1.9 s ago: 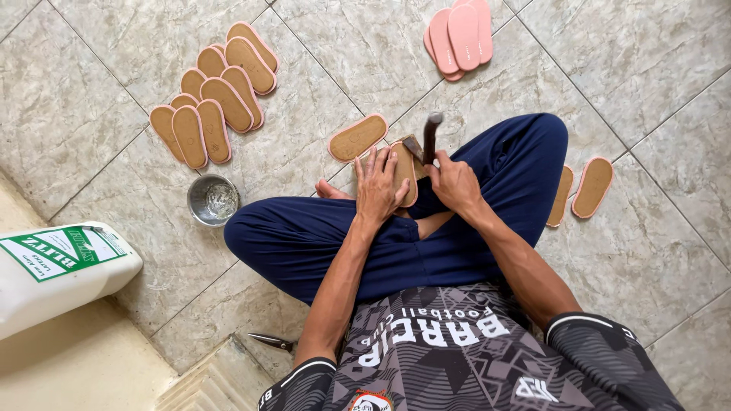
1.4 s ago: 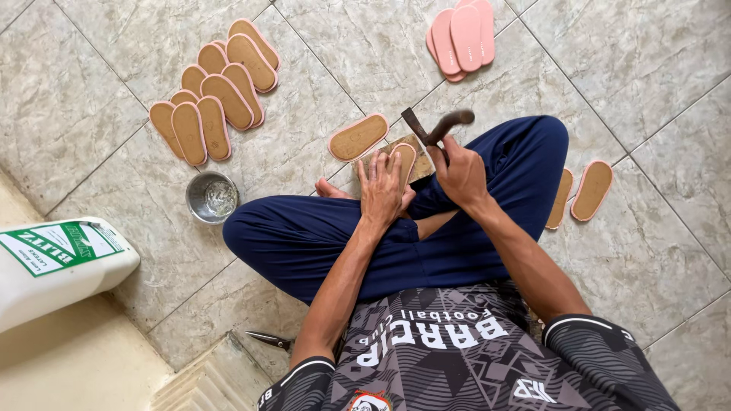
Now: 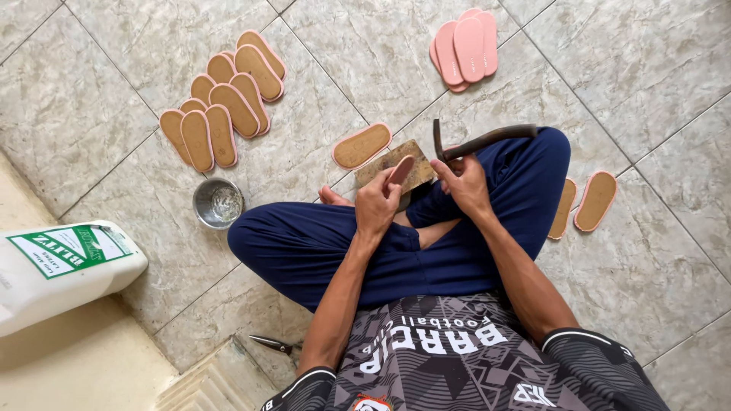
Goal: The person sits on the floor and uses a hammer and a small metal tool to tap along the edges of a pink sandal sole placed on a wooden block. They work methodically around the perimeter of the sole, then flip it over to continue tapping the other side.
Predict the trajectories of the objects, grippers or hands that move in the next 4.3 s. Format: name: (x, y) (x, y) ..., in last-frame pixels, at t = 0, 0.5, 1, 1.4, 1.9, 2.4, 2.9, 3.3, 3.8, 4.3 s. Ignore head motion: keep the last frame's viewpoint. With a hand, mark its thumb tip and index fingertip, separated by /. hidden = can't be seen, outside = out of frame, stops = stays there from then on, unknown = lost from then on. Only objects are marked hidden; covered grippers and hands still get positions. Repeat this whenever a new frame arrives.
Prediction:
hammer with dark curved handle: (477, 143) (494, 151) (490, 186) (492, 154) (522, 140) (593, 171) (552, 161) (454, 135) (475, 142) (456, 110)
pink sandal sole with brown underside: (399, 176) (401, 195) (375, 162) (372, 164) (371, 157) (443, 56) (455, 45) stops
pink sandal sole with brown underside: (362, 146) (362, 146) (362, 146) (362, 146) (362, 146) (362, 146) (362, 146) (359, 145) (402, 158) (406, 162)
left hand: (395, 182)/(390, 164) (395, 197)/(394, 169) (392, 174)/(397, 167) (380, 181)/(387, 174) (382, 171)/(387, 165) (453, 92)/(441, 70) (366, 133)/(350, 112) (358, 156)/(341, 136) (398, 150)/(392, 146) (407, 152)/(405, 148)
right hand: (432, 161)/(442, 155) (431, 186)/(440, 157) (420, 192)/(439, 172) (439, 200)/(443, 186) (456, 174)/(457, 164) (541, 167)/(538, 164) (506, 159)/(505, 154) (424, 148)/(426, 152) (441, 149)/(445, 147) (433, 138)/(458, 123)

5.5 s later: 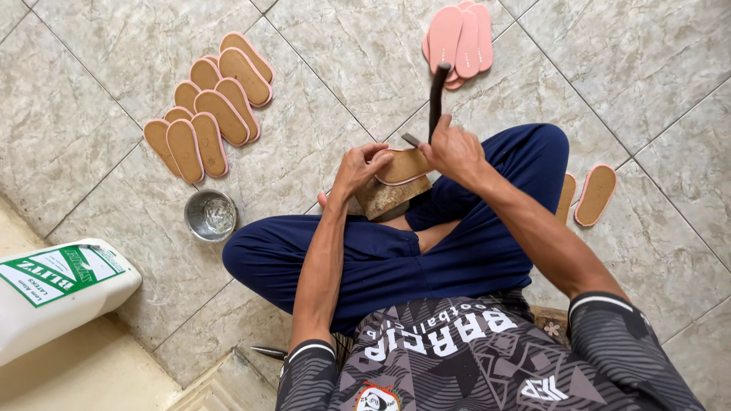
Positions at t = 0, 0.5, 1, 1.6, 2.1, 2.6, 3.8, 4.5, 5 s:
hammer with dark curved handle: (435, 111) (416, 119) (427, 114) (416, 127) (412, 118) (421, 115) (410, 118) (406, 116) (407, 127)
right hand: (420, 143)/(448, 124) (411, 154)/(435, 123) (418, 148)/(444, 123) (415, 157)/(435, 126) (411, 155)/(432, 120) (411, 146)/(437, 115) (409, 152)/(427, 121) (407, 150)/(425, 125) (411, 152)/(419, 123)

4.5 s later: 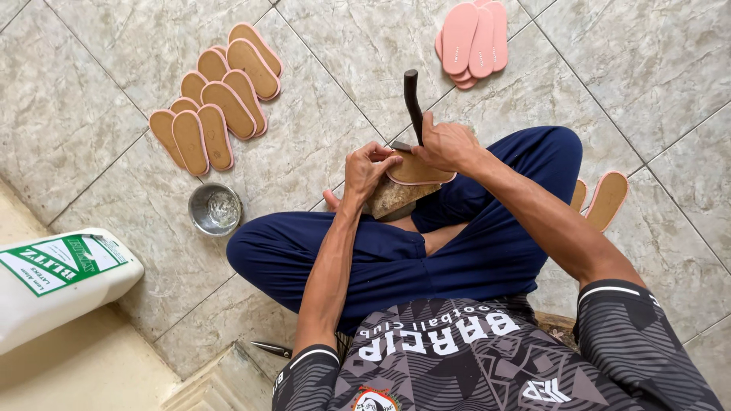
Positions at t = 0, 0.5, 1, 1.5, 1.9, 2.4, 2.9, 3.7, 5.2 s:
hammer with dark curved handle: (415, 114) (415, 125) (417, 116) (421, 119) (414, 115) (418, 120) (413, 115) (417, 112) (445, 107)
pink sandal sole with brown underside: (419, 168) (421, 170) (420, 170) (418, 173) (420, 171) (420, 175) (420, 173) (419, 174) (413, 183)
right hand: (414, 149)/(434, 124) (418, 151)/(428, 121) (413, 148)/(433, 120) (417, 150)/(432, 114) (412, 147)/(430, 120) (418, 149)/(430, 116) (416, 148)/(433, 122) (415, 145)/(434, 120) (427, 137)/(450, 106)

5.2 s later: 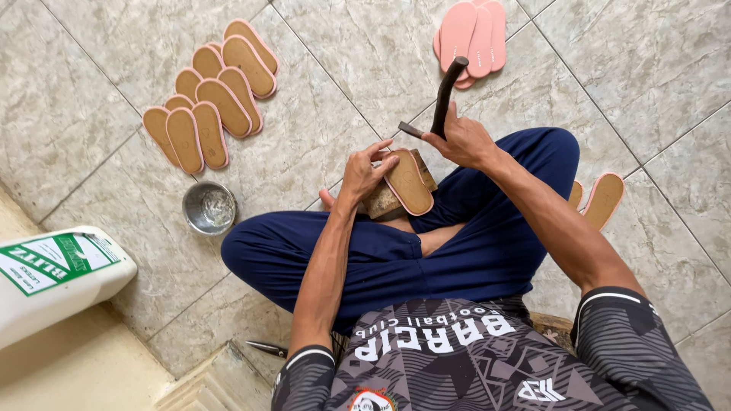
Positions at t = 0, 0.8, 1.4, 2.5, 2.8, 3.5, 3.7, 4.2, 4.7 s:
hammer with dark curved handle: (441, 105) (413, 115) (424, 112) (420, 114) (418, 124) (418, 117) (422, 129) (419, 114) (428, 113)
right hand: (423, 136)/(446, 105) (416, 151)/(434, 124) (418, 148)/(440, 122) (416, 150)/(438, 122) (420, 155)/(433, 121) (419, 153)/(436, 118) (421, 156)/(433, 119) (418, 150)/(437, 114) (422, 145)/(438, 111)

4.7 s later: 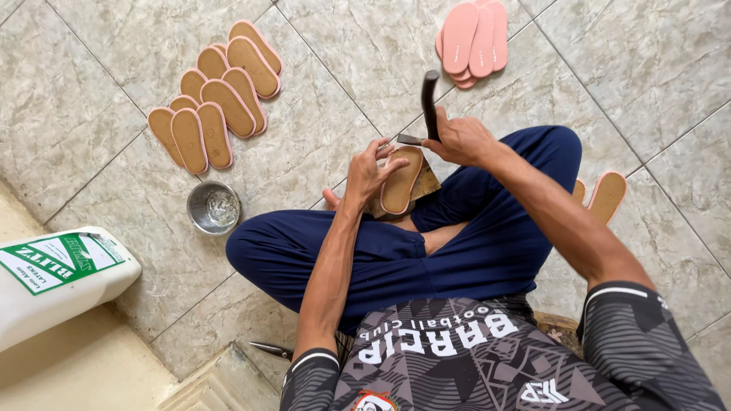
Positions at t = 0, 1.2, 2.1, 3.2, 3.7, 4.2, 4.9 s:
hammer with dark curved handle: (429, 112) (423, 110) (412, 115) (422, 114) (428, 111) (443, 124) (442, 142)
right hand: (423, 144)/(440, 110) (422, 144)/(440, 115) (417, 148)/(432, 119) (425, 148)/(440, 119) (428, 143)/(443, 115) (425, 149)/(452, 117) (420, 156)/(438, 137)

